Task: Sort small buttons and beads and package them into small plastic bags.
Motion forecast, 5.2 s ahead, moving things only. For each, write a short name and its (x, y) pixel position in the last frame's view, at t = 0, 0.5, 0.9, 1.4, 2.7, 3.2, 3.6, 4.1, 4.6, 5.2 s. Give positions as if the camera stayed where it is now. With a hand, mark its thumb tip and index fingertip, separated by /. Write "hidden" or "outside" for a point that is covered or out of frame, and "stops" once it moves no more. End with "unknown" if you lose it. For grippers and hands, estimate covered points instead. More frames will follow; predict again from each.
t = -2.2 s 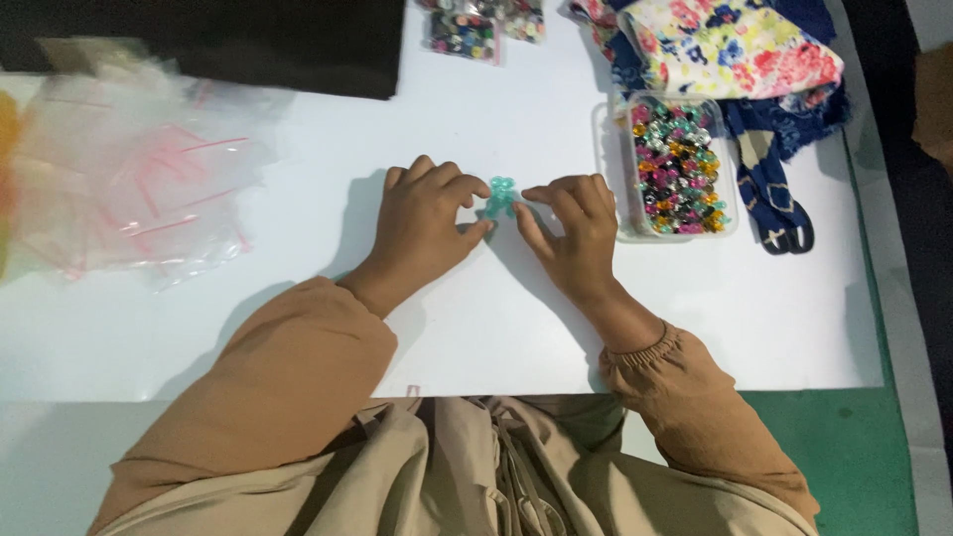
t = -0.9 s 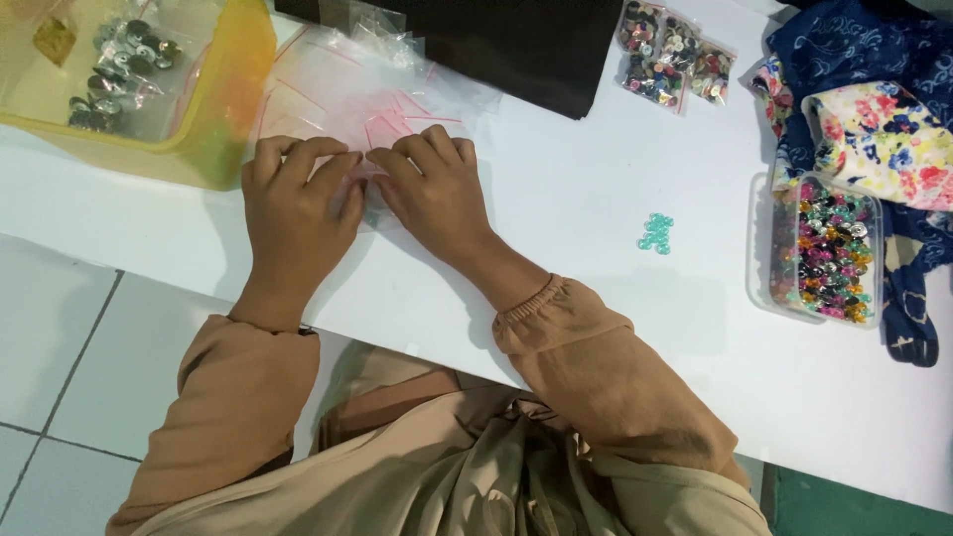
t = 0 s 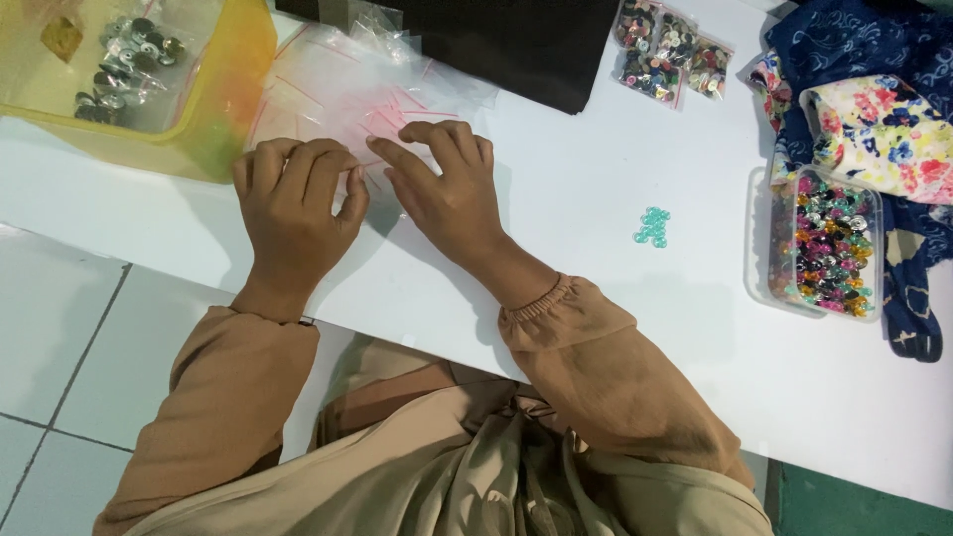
small clear zip bag: (360, 176) (412, 178) (580, 164) (637, 158) (628, 184) (622, 188) (629, 182) (621, 183) stops
teal button: hidden hidden hidden hidden hidden hidden hidden (659, 212) (681, 171) hidden
left hand: (354, 161)/(353, 163) (404, 165)/(400, 174) (586, 176)/(585, 164) (617, 143)/(613, 155) (644, 208)/(664, 147) (631, 193)/(655, 162) (639, 196)/(645, 161) (638, 200)/(645, 157) stops
right hand: (392, 166)/(376, 141) (423, 181)/(415, 171) (602, 170)/(605, 157) (659, 160)/(664, 158) (642, 188)/(633, 175) (624, 186)/(632, 176) (678, 208)/(665, 192) (669, 221)/(654, 198) (677, 182)/(679, 158) (648, 183)/(654, 159)

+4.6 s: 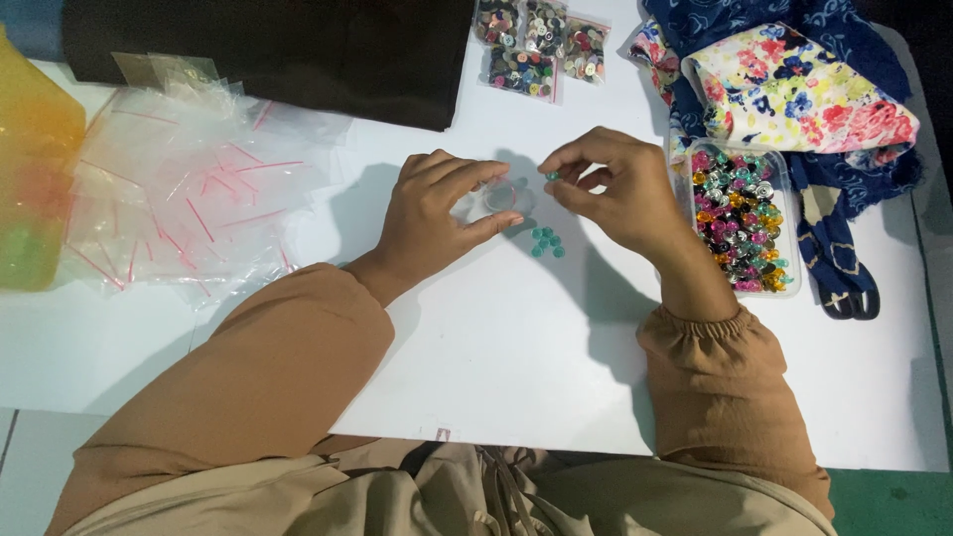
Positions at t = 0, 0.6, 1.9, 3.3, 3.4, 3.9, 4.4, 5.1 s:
teal button: (536, 252) (536, 252) (536, 252) (538, 242) (540, 229) (514, 188) hidden hidden
right hand: (552, 187)/(547, 163) (514, 198)/(514, 172) (538, 190)/(535, 169) (542, 247)/(529, 238) (542, 235)/(531, 222) (516, 198)/(515, 177) (562, 210)/(558, 191) (575, 242)/(567, 234)

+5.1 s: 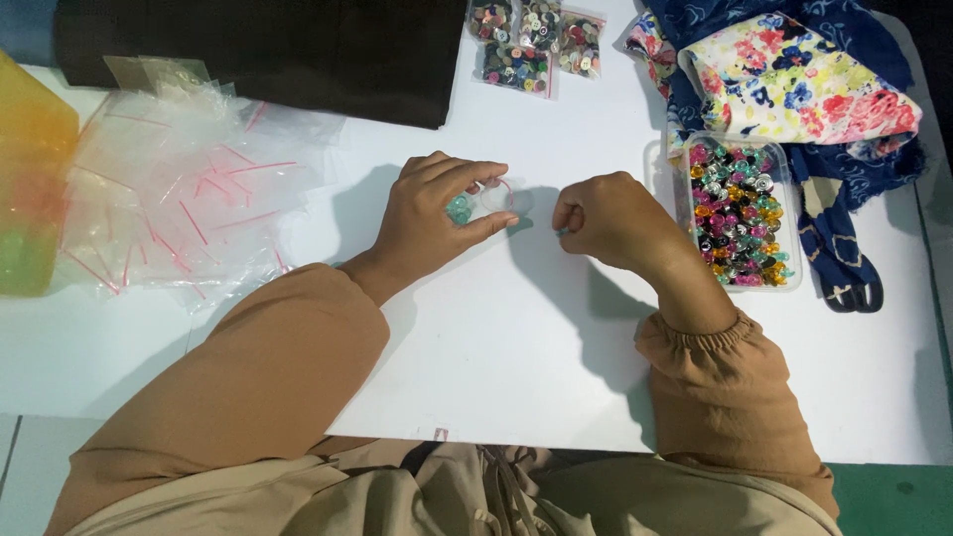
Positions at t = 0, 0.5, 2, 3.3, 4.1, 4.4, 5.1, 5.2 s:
small clear zip bag: (484, 201) (483, 205) (505, 211) outside outside outside hidden hidden
teal button: (563, 232) (513, 189) hidden hidden hidden hidden hidden hidden
left hand: (507, 217)/(503, 171) (512, 226)/(506, 164) (516, 216)/(517, 205) outside outside outside (430, 222)/(437, 201) (508, 244)/(520, 224)
right hand: (571, 238)/(562, 230) (510, 202)/(513, 179) (515, 189)/(516, 171) outside outside outside (489, 252)/(481, 235) (563, 247)/(557, 229)

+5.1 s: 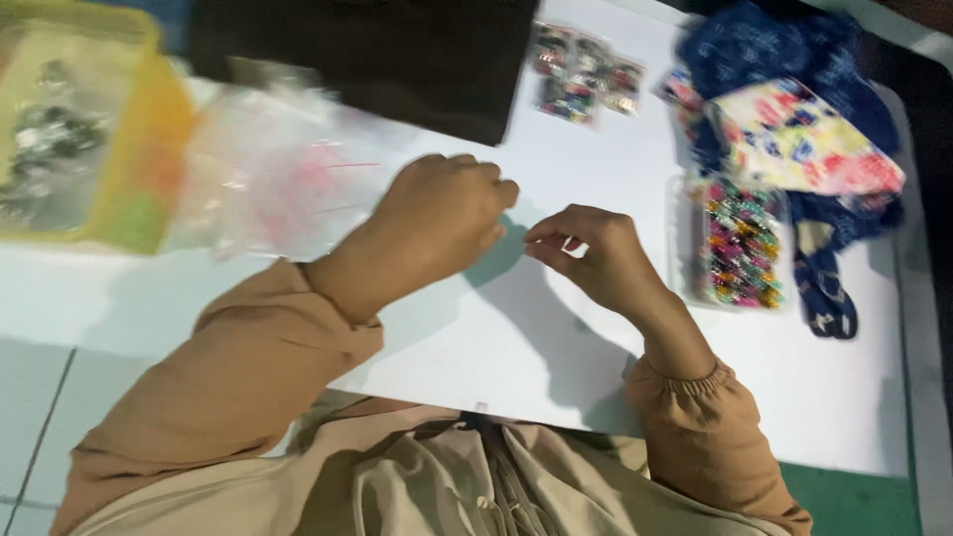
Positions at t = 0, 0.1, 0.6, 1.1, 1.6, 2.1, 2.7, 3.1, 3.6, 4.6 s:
pink button: hidden hidden hidden hidden (723, 238) (641, 219) (542, 209) stops
left hand: (492, 223)/(498, 206) (551, 246)/(562, 231) (694, 233)/(709, 224) (712, 244)/(717, 234) (723, 242)/(726, 232) (636, 227)/(645, 217) (539, 217)/(542, 208) (543, 220)/(552, 198) (643, 230)/(662, 218) (699, 222)/(702, 218)
right hand: (535, 251)/(530, 236) (594, 252)/(591, 237) (750, 243)/(755, 228) (739, 249)/(744, 230) (735, 248)/(745, 235) (754, 219)/(756, 217) (563, 214)/(559, 209) (564, 213)/(564, 212) (722, 219)/(727, 206) (731, 230)/(735, 223)

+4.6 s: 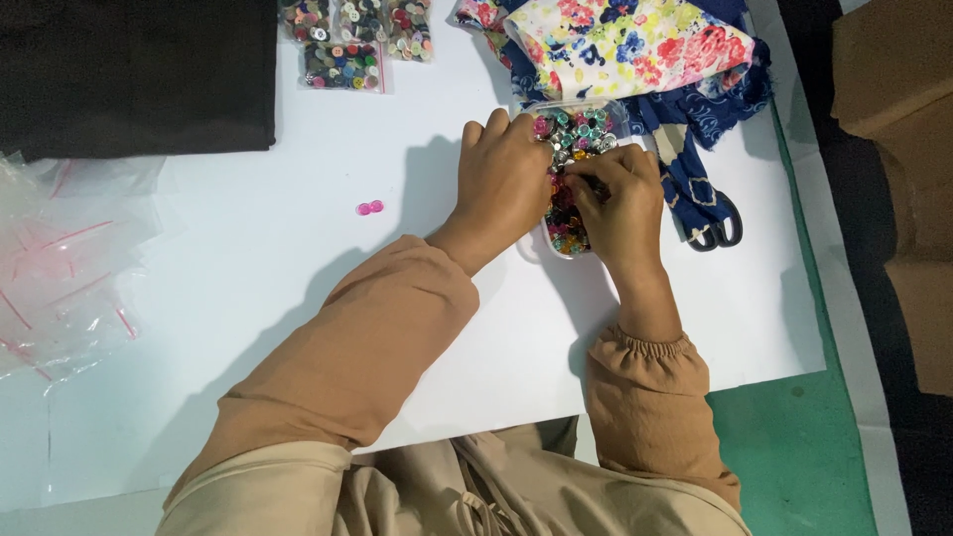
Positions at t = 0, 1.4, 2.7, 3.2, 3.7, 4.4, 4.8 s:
pink button: hidden (400, 205) hidden (365, 228) stops
pink button: hidden hidden hidden hidden hidden (549, 204) (521, 197)
left hand: (538, 175)/(538, 170) (397, 214)/(403, 201) (383, 242)/(383, 223) (499, 233)/(505, 220) (540, 203)/(535, 199) (544, 206)/(544, 205) (517, 205)/(518, 194)
right hand: (571, 176)/(571, 168) (548, 175)/(548, 176) (413, 219)/(400, 217) (589, 189)/(591, 182) (567, 210)/(575, 202) (574, 194)/(576, 188) (579, 185)/(582, 183)

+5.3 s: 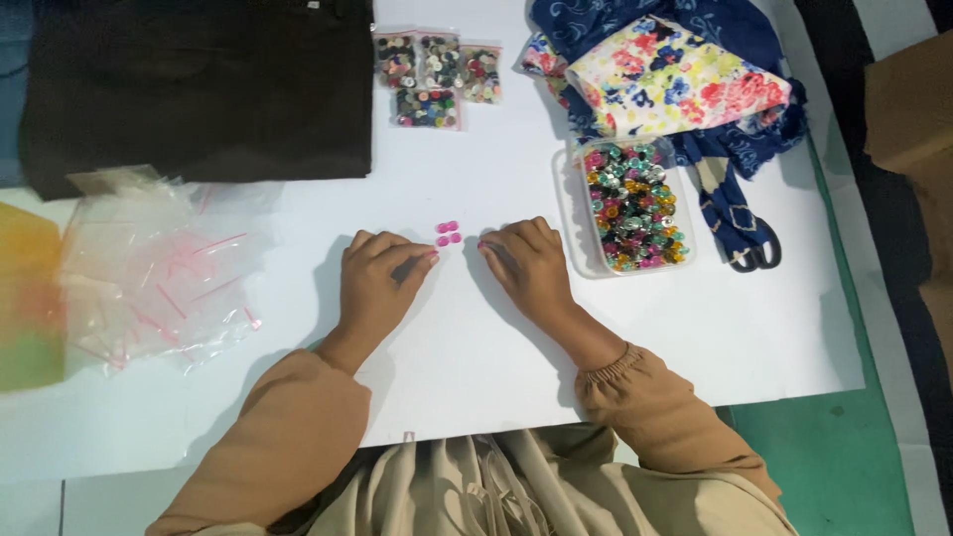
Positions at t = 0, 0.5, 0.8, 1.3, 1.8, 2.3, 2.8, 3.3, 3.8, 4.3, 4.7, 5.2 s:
pink button: (482, 246) (458, 250) stops
pink button: hidden hidden hidden hidden hidden hidden hidden hidden (622, 243) (447, 265) (436, 257) (435, 258)
pink button: hidden hidden hidden hidden hidden hidden hidden hidden hidden (483, 260) (461, 253) (458, 256)
left hand: (430, 258)/(431, 251) (439, 257)/(435, 254) (438, 251)/(431, 252) (439, 250)/(430, 254) (445, 242)/(442, 236) (629, 253)/(630, 251) (625, 253)/(619, 242) (631, 248)/(622, 238) (623, 247)/(621, 237) (447, 270)/(440, 266) (434, 265)/(429, 261) (434, 274)/(425, 256)
right hand: (483, 246)/(484, 241) (462, 248)/(460, 243) (465, 251)/(467, 248) (467, 257)/(470, 256) (619, 235)/(618, 228) (649, 244)/(644, 235) (645, 248)/(642, 232) (653, 242)/(657, 233) (660, 237)/(666, 233) (486, 263)/(485, 257) (469, 259)/(471, 252) (465, 252)/(472, 248)

